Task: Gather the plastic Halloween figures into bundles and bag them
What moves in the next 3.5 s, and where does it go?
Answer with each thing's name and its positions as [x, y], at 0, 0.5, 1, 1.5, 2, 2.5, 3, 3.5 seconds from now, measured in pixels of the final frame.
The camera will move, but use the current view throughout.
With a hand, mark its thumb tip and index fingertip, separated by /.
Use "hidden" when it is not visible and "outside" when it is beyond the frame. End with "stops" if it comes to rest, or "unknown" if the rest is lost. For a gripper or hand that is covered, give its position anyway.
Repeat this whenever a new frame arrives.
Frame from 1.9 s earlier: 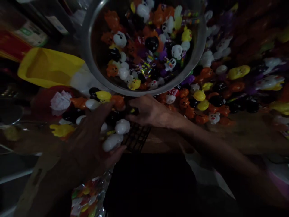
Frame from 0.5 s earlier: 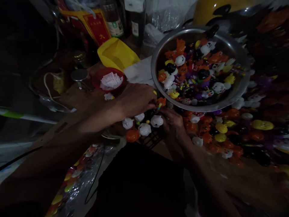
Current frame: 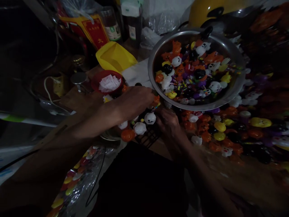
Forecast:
black figure pen: hidden hidden hidden hidden hidden [202, 77] [185, 106] [171, 115]
left hand: [147, 100]/[149, 105] [137, 84]/[153, 87] [154, 114]/[160, 107] [147, 113]/[150, 116] [150, 112]/[150, 114] [149, 113]/[149, 115] [148, 111]/[148, 114] [150, 110]/[148, 112]
right hand: [156, 116]/[151, 112] [154, 113]/[149, 110] [154, 116]/[150, 114] [158, 120]/[148, 113] [219, 80]/[212, 81] [206, 79]/[204, 82] [180, 123]/[181, 125] [171, 127]/[171, 127]

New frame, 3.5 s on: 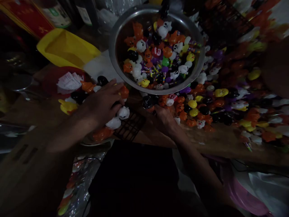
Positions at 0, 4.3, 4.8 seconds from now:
black figure pen: [148, 102] [134, 95] [134, 95]
green monster pen: [166, 61] [146, 118] [141, 122]
left hand: [121, 101]/[121, 105] [42, 136]/[59, 111] [122, 137]/[117, 119]
right hand: [150, 114]/[150, 114] [132, 127]/[131, 129] unknown

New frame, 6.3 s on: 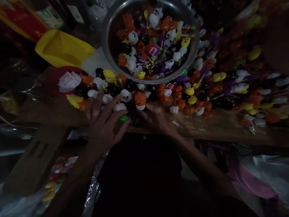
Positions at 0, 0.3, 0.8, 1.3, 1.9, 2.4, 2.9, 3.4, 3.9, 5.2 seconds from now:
orange pumpkin pen with white collar: [140, 99] [138, 104] [133, 105] stops
orange pumpkin pen: hidden hidden hidden hidden hidden [146, 94] [151, 93] [136, 100] hidden [134, 101]
left hand: [127, 120]/[127, 113] [127, 121]/[129, 113] [129, 119]/[129, 113] [135, 109]/[140, 101] [137, 109]/[140, 103] [134, 113]/[138, 103] [134, 113]/[136, 90] [133, 112]/[136, 90] [137, 100]/[141, 92] [134, 102]/[138, 94]
right hand: [139, 110]/[137, 110] [134, 113]/[134, 114] [136, 115]/[133, 115] [145, 106]/[137, 106] [148, 56]/[151, 57] [142, 103]/[139, 103] [141, 102]/[139, 103] [135, 107]/[135, 107] [158, 84]/[152, 87] [153, 113]/[152, 108]

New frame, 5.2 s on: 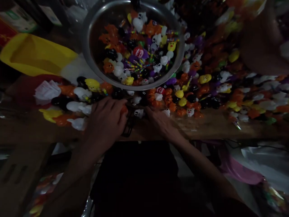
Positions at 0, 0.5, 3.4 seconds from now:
white ghost pen: [139, 113] [140, 106] [126, 97]
left hand: [123, 111]/[126, 101] [123, 113]/[125, 102] [100, 149]/[103, 144]
right hand: [145, 118]/[144, 113] [151, 117]/[145, 116] unknown

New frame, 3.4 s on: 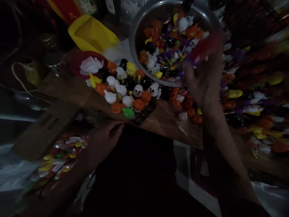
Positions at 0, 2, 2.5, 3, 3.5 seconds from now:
white skull pen with yellow collar: hidden hidden hidden [203, 40] [162, 108]

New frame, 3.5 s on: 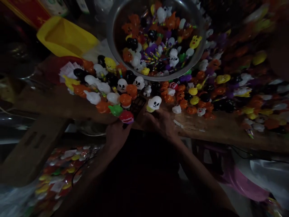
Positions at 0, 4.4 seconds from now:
white skull pen with yellow collar: [154, 103] [143, 103]
left hand: [131, 120]/[126, 124] [129, 96]/[130, 89]
right hand: [146, 113]/[146, 112] [161, 101]/[165, 99]

